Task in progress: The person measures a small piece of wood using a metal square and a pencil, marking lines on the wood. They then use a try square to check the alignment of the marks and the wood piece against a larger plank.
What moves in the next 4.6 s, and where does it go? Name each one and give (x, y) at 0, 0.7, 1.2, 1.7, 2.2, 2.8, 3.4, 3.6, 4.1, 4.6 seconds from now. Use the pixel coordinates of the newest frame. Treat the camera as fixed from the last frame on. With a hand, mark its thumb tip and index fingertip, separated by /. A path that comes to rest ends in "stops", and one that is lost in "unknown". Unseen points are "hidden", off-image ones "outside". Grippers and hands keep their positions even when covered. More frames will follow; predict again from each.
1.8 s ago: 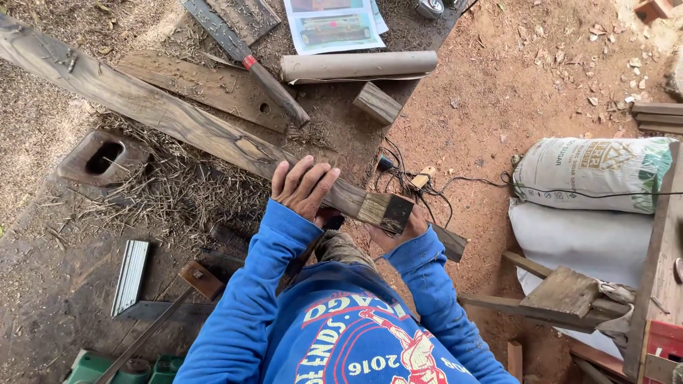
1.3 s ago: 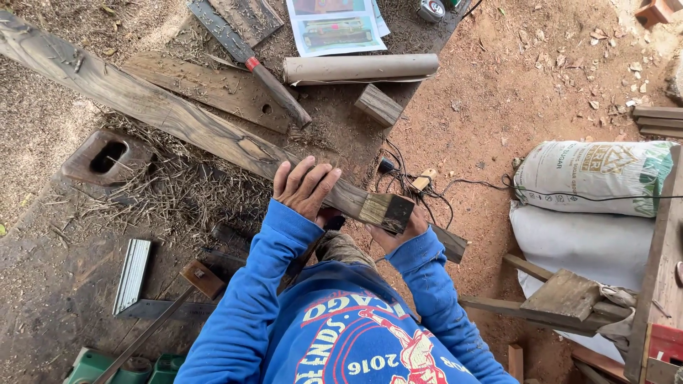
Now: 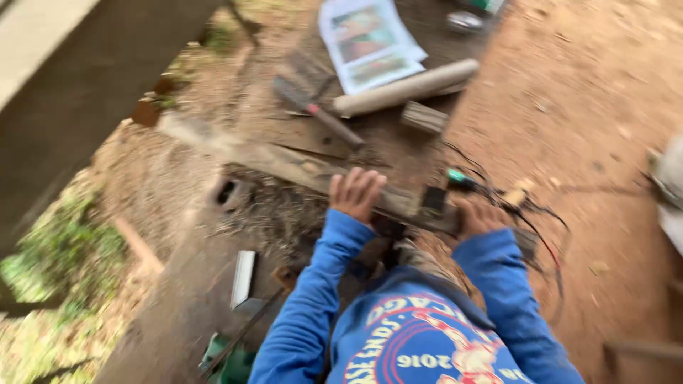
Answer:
long wooden plank: (326, 179) (316, 174) (322, 174) (350, 185) (350, 186) (351, 186) (351, 185) (354, 185) (335, 185) (328, 180)
small wood-grain block: (424, 117) (424, 117) (347, 117) (259, 118) (233, 139) (239, 140) (239, 138) (238, 138) (238, 139) (229, 138)
left hand: (374, 207)/(381, 177) (398, 139)/(399, 119) (426, 118)/(424, 120) (267, 134)/(255, 106) (240, 157)/(238, 126) (233, 141)/(234, 126) (244, 154)/(239, 126) (244, 159)/(239, 129) (248, 169)/(241, 155) (245, 166)/(239, 144)

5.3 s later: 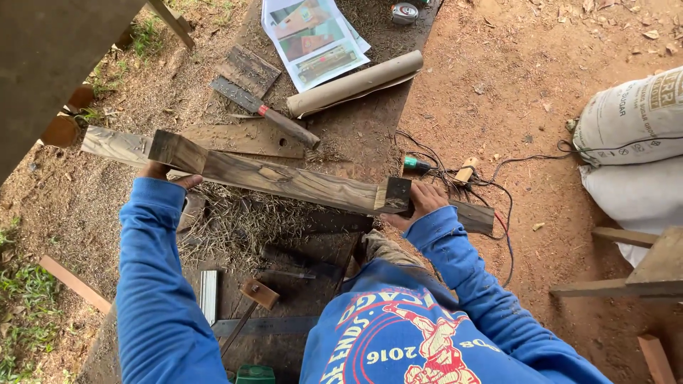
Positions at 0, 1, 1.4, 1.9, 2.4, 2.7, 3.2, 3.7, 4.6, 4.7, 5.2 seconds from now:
long wooden plank: (290, 183) (292, 181) (274, 176) (276, 178) (278, 180) (277, 187) (280, 179) (276, 180) (288, 178) (290, 182) (286, 188)
small wood-grain block: (177, 151) (174, 149) (173, 149) (173, 149) (173, 149) (173, 149) (173, 149) (173, 149) (158, 185) (159, 191) (173, 199)
left hand: (200, 181)/(188, 156) (195, 175)/(178, 143) (186, 178)/(148, 153) (197, 171)/(149, 153) (195, 175)/(152, 155) (195, 177)/(153, 161) (172, 184)/(157, 147) (192, 184)/(153, 149) (134, 193)/(156, 175) (133, 197)/(155, 176) (146, 206)/(170, 181)
right hand: (383, 218)/(401, 189) (382, 216)/(402, 182) (386, 217)/(398, 185) (379, 217)/(394, 191) (379, 220)/(391, 196) (408, 223)/(417, 191) (428, 220)/(440, 181) (426, 222)/(441, 187) (410, 227)/(424, 192) stops

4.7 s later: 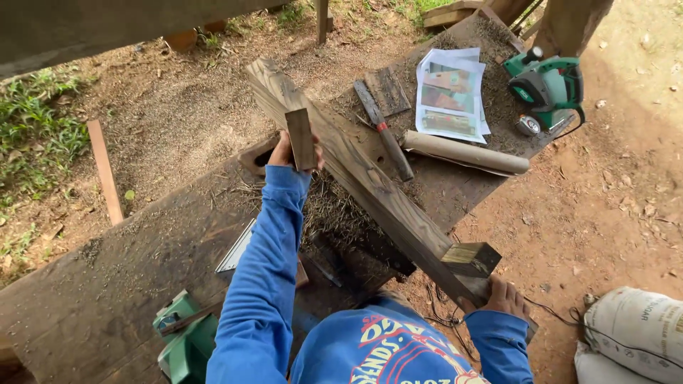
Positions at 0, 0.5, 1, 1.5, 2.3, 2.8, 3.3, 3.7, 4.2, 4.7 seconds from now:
long wooden plank: (379, 197) (375, 200) (378, 201) (379, 202) (383, 203) (387, 201) (384, 205) (376, 201) (390, 205) (379, 194)
small wood-grain block: (301, 139) (308, 152) (309, 147) (327, 114) (330, 126) stops
left hand: (278, 130)/(304, 126) (286, 144)/(311, 137) (292, 140)/(317, 137) (332, 127)/(317, 108) (329, 149)/(303, 131) (327, 144)/(309, 130) (331, 150)/(309, 129) (386, 260)/(377, 246) (460, 292)/(436, 269) (454, 281)/(437, 265)
right hand: (462, 300)/(493, 276) (463, 304)/(494, 280) (464, 303)/(494, 279) (466, 302)/(494, 277) (463, 305)/(495, 283) (461, 304)/(498, 285) (465, 306)/(496, 286) (471, 311)/(493, 273) (497, 325)/(498, 272) (478, 308)/(481, 257)

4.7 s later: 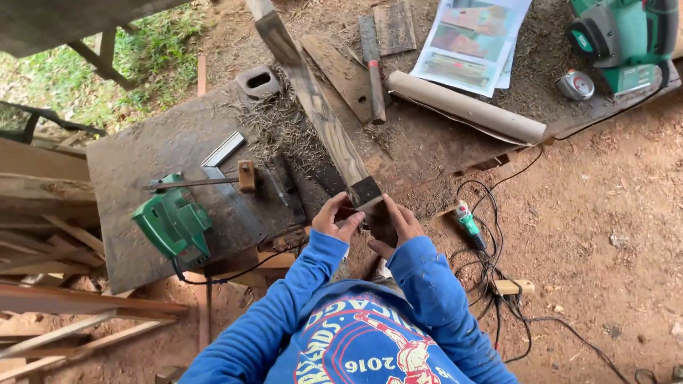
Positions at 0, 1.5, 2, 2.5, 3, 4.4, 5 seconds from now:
small wooden block with dark end: (366, 196) (366, 196) (377, 208) (381, 227) (378, 250) (405, 268) (341, 293)
small wood-grain block: (277, 37) (277, 37) (277, 37) (277, 37) (277, 37) (364, 276) (311, 334)
left hand: (359, 216)/(346, 196) (335, 215)/(329, 202) (321, 212)/(319, 200) (335, 231)/(341, 213) (268, 68)/(236, 45) (347, 270)/(344, 263) (294, 369)/(286, 298)
right hand: (372, 247)/(387, 197) (360, 239)/(392, 189) (356, 219)/(380, 198) (356, 233)/(384, 208) (357, 259)/(383, 231) (390, 284)/(396, 239) (339, 338)/(326, 271)

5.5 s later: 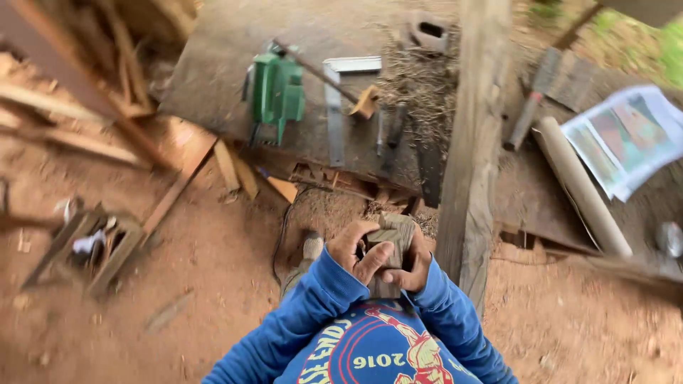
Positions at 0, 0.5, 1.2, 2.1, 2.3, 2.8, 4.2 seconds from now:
small wooden block with dark end: (398, 229) (394, 260) (207, 377) outside outside outside outside
small wood-grain block: (383, 259) (384, 291) outside outside outside outside outside
left hand: (388, 248)/(376, 226) (390, 312)/(367, 277) outside outside outside outside outside
right hand: (387, 280)/(388, 219) (390, 319)/(382, 255) outside/(200, 373) outside outside outside outside

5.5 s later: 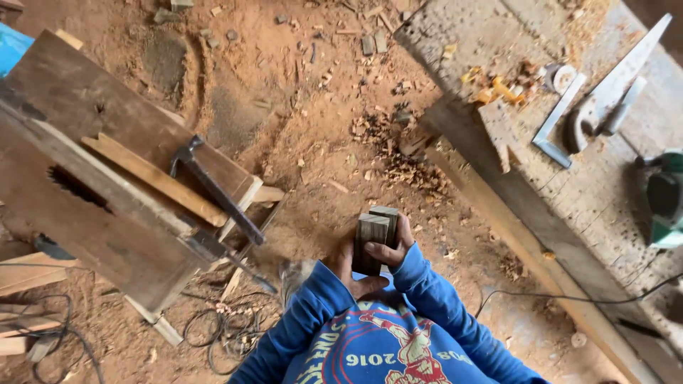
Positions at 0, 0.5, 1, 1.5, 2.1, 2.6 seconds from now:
small wooden block with dark end: (385, 221) (406, 146) outside outside outside outside
small wood-grain block: (370, 242) (391, 155) outside outside outside outside
left hand: (386, 282)/(369, 232) (402, 177)/(390, 140) outside outside outside outside
right hand: (370, 248)/(380, 213) (389, 165)/(400, 142) outside outside outside outside

